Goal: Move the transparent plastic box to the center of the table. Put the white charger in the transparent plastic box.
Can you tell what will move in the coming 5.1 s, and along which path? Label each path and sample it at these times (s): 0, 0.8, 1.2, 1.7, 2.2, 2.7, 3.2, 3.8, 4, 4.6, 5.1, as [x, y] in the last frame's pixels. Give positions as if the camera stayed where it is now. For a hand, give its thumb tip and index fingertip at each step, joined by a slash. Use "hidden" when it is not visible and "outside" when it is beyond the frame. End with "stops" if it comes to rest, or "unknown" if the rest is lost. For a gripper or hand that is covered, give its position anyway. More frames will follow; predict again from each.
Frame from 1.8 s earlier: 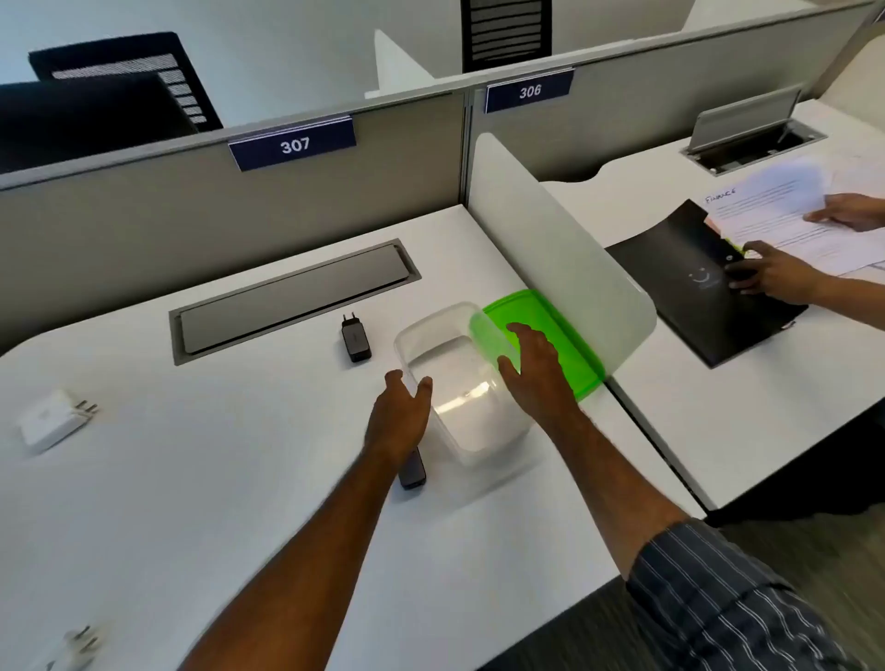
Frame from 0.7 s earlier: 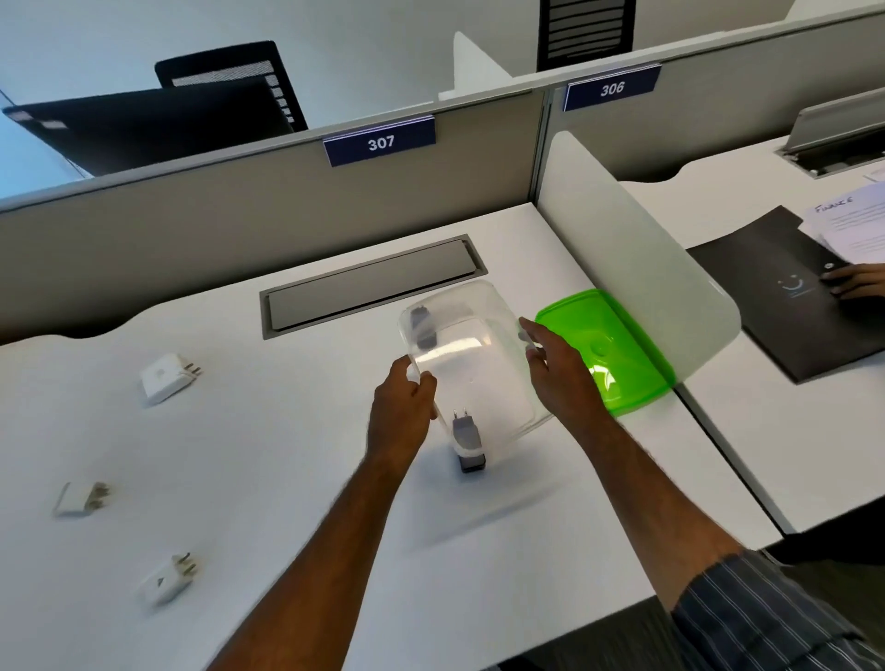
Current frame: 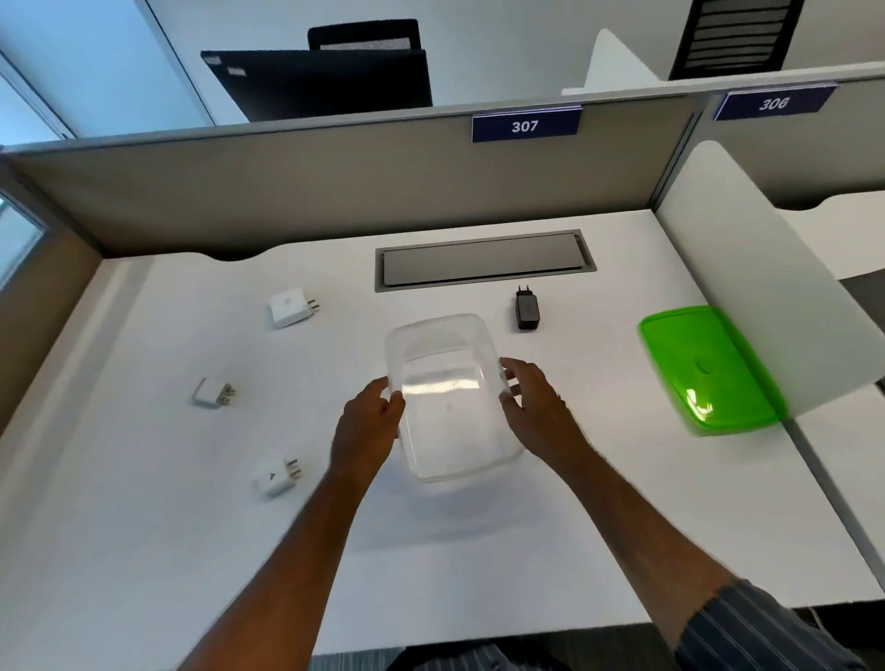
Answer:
transparent plastic box: [451, 397] [395, 438] stops
large square white charger: [290, 307] [290, 307] [290, 307] [290, 307] [290, 307] [283, 311] [285, 309] [309, 318] [328, 327] [375, 438] [373, 475]
left hand: [397, 392]/[397, 381] [346, 428]/[350, 422] [315, 410]/[311, 394] [300, 405]/[285, 374] [301, 402]/[285, 374] [304, 404]/[285, 374] [303, 404]/[284, 373] [301, 406]/[288, 375] [299, 400]/[285, 371] [342, 431]/[334, 418] [342, 443]/[346, 435]
right hand: [508, 395]/[501, 365] [441, 446]/[437, 410] [416, 413]/[419, 383] [348, 373]/[345, 348] [300, 340]/[300, 321] [276, 330]/[270, 290] [283, 326]/[276, 296] [294, 345]/[298, 304] [314, 358]/[317, 313] [360, 470]/[369, 419] [370, 508]/[369, 457]

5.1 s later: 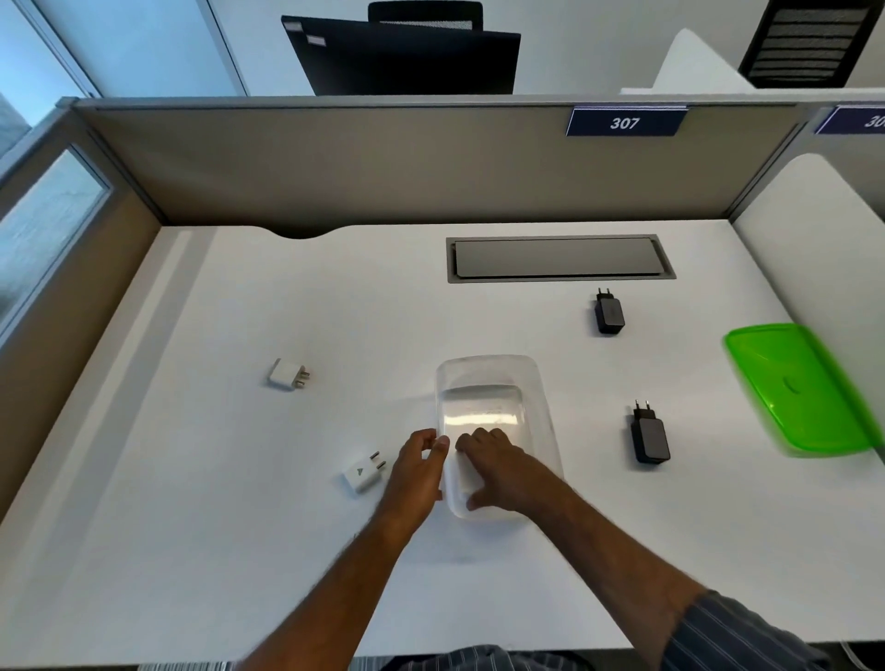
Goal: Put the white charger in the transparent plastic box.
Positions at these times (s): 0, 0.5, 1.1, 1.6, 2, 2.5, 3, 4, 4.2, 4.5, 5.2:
large square white charger: [472, 473] [468, 485] [477, 492] stops
white charger with logo: [364, 473] [364, 473] [364, 473] [364, 473] [355, 468] [359, 456] [454, 401] [510, 479] [514, 484] [523, 485] [523, 485]
left hand: [441, 438]/[439, 429] [441, 437]/[437, 428] [404, 441]/[392, 418] [323, 468]/[300, 439] [321, 475]/[296, 446] [320, 475]/[296, 445] [320, 474]/[297, 442] [384, 460]/[360, 423] [384, 459]/[360, 423] [375, 454]/[354, 422] [343, 432]/[317, 404]
right hand: [470, 507]/[464, 454] [473, 499]/[457, 458] [464, 450]/[455, 430] [383, 457]/[376, 440] [366, 472]/[348, 456] [352, 469]/[341, 440] [448, 422]/[439, 388] [530, 493]/[520, 480] [520, 459]/[510, 455] [480, 418]/[479, 407] [344, 380]/[348, 364]

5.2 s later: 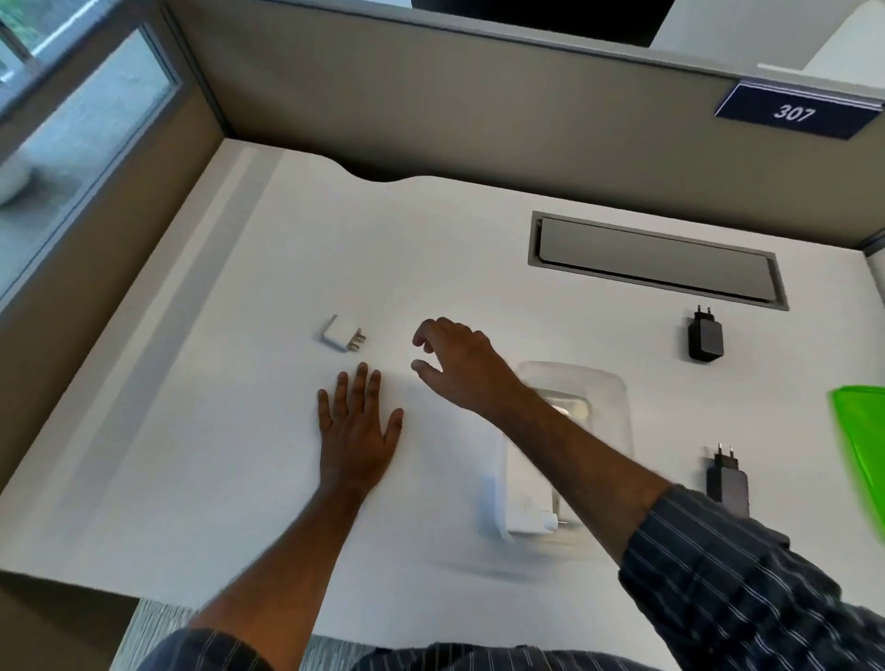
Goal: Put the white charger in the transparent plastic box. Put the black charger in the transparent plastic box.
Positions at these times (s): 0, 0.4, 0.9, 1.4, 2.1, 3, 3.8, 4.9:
small white charger: [343, 333] [343, 333] [340, 329] [409, 330] [528, 431] [531, 454] stops
black charger: [727, 484] [727, 484] [727, 484] [727, 484] [727, 484] [727, 484] [728, 479] [633, 450]
left hand: [394, 411]/[370, 374] [393, 411]/[368, 375] [394, 409]/[369, 377] [392, 412]/[368, 375] [396, 415]/[378, 380] [496, 417]/[483, 390] [573, 424]/[560, 394] [498, 450]/[469, 409]
right hand: [413, 362]/[418, 344] [344, 350]/[360, 318] [342, 345]/[346, 309] [417, 352]/[422, 308] [546, 459]/[545, 421] [543, 464]/[537, 432] [719, 502]/[748, 472] [631, 465]/[629, 415]

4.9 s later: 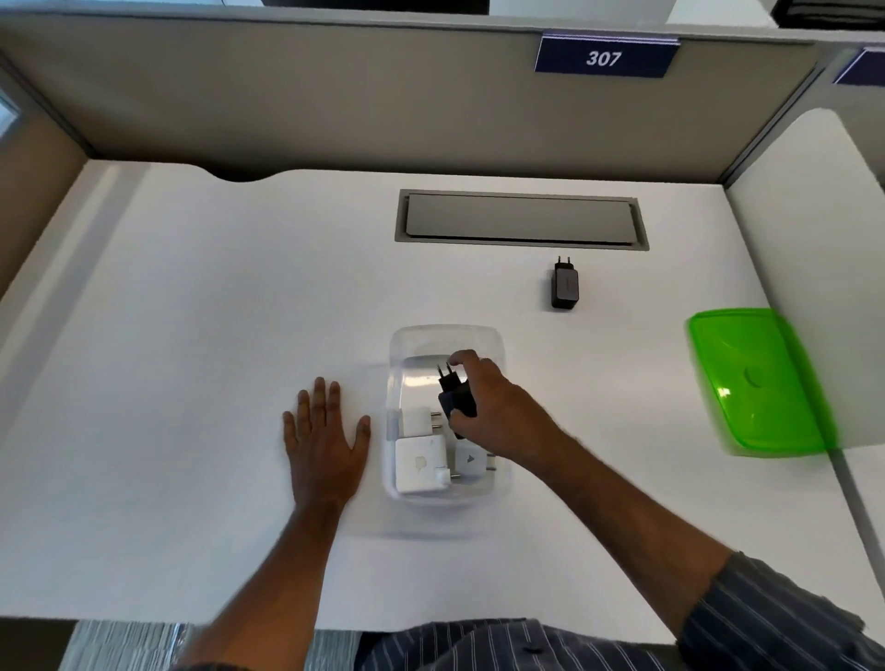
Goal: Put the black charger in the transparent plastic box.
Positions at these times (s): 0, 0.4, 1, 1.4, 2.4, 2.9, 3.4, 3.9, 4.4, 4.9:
black charger: [458, 398] [449, 402] [468, 421] stops
black charger: [564, 285] [564, 285] [564, 285] [564, 285] [559, 280] [540, 271] [437, 361] [425, 375] [425, 377] [433, 382]
right hand: [454, 412]/[451, 366] [458, 410]/[452, 389] [456, 393]/[463, 389] [525, 312]/[531, 316] [550, 287]/[574, 272] [531, 274]/[549, 250] [429, 375]/[435, 339] [424, 391]/[428, 361] [427, 391]/[430, 366] [475, 366]/[478, 347]

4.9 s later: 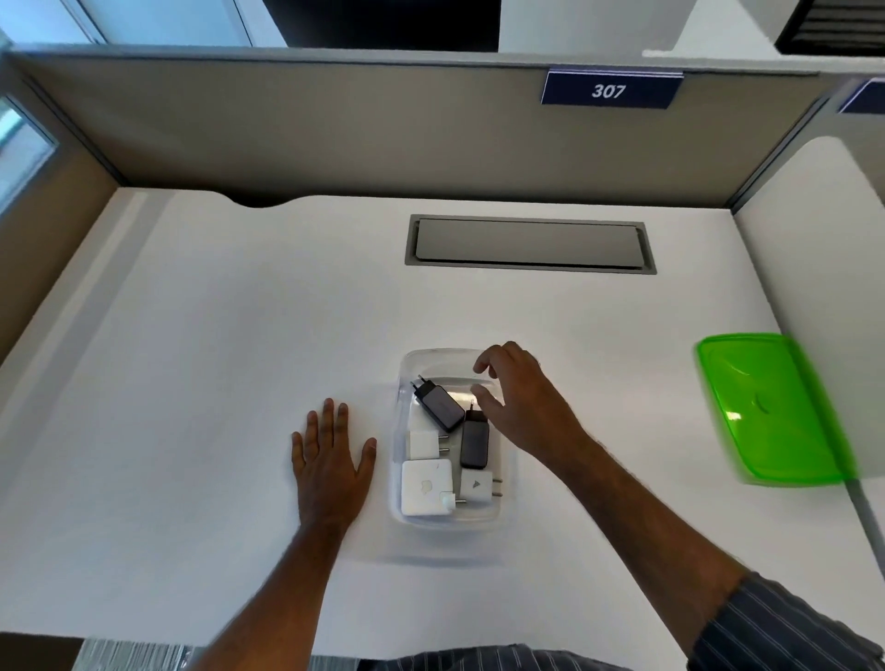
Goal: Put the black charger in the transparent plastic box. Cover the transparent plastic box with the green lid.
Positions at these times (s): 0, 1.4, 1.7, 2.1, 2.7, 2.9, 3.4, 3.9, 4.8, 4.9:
green plastic lid: [772, 408] [772, 408] [772, 408] [759, 401] [755, 399] [750, 392] [749, 416] [623, 375] [449, 461] [457, 469]
left hand: [365, 443]/[338, 408] [675, 405]/[667, 364] [725, 427]/[704, 392] [760, 423]/[749, 416] [739, 421]/[740, 419] [744, 415]/[738, 413] [749, 445]/[731, 428] [632, 451]/[635, 382] [395, 419]/[386, 384] [397, 419]/[387, 391]
right hand: [480, 390]/[483, 372] [752, 449]/[797, 425] [770, 447]/[826, 432] [770, 447]/[833, 434] [756, 446]/[807, 436] [766, 431]/[799, 415] [749, 412]/[755, 382] [653, 379]/[653, 369] [486, 422]/[501, 399] [489, 421]/[502, 403]

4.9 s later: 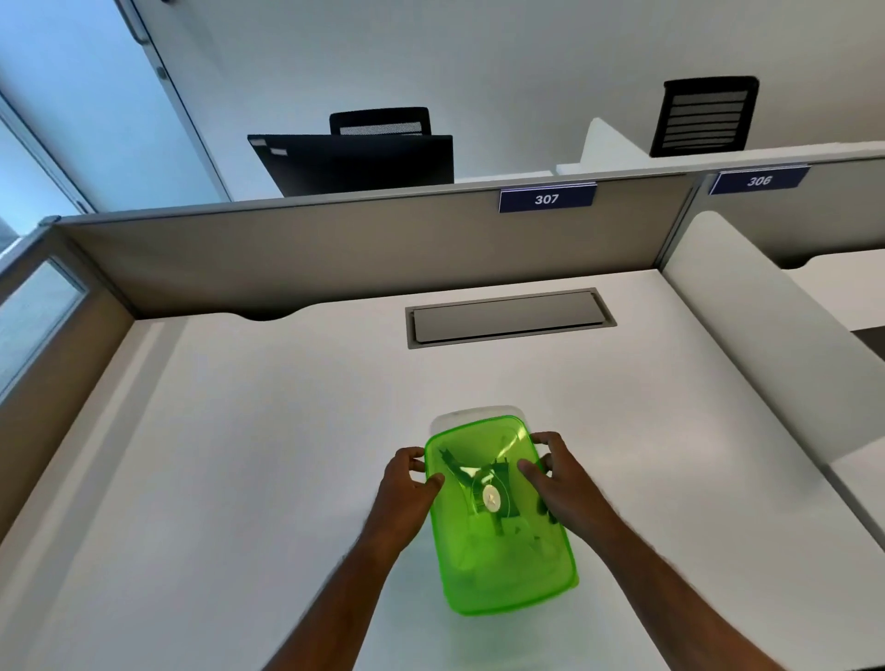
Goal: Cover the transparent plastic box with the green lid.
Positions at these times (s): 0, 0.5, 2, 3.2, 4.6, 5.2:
green plastic lid: [499, 515] [499, 499] [495, 489] stops
left hand: [438, 477]/[425, 454] [441, 452]/[433, 437] [442, 433]/[434, 422] [445, 449]/[431, 427] [475, 554]/[456, 582] [471, 554]/[451, 587]
right hand: [521, 461]/[527, 444] [525, 450]/[532, 437] [527, 440]/[524, 412] [494, 424]/[509, 402] [493, 426]/[508, 404] [531, 494]/[554, 508]

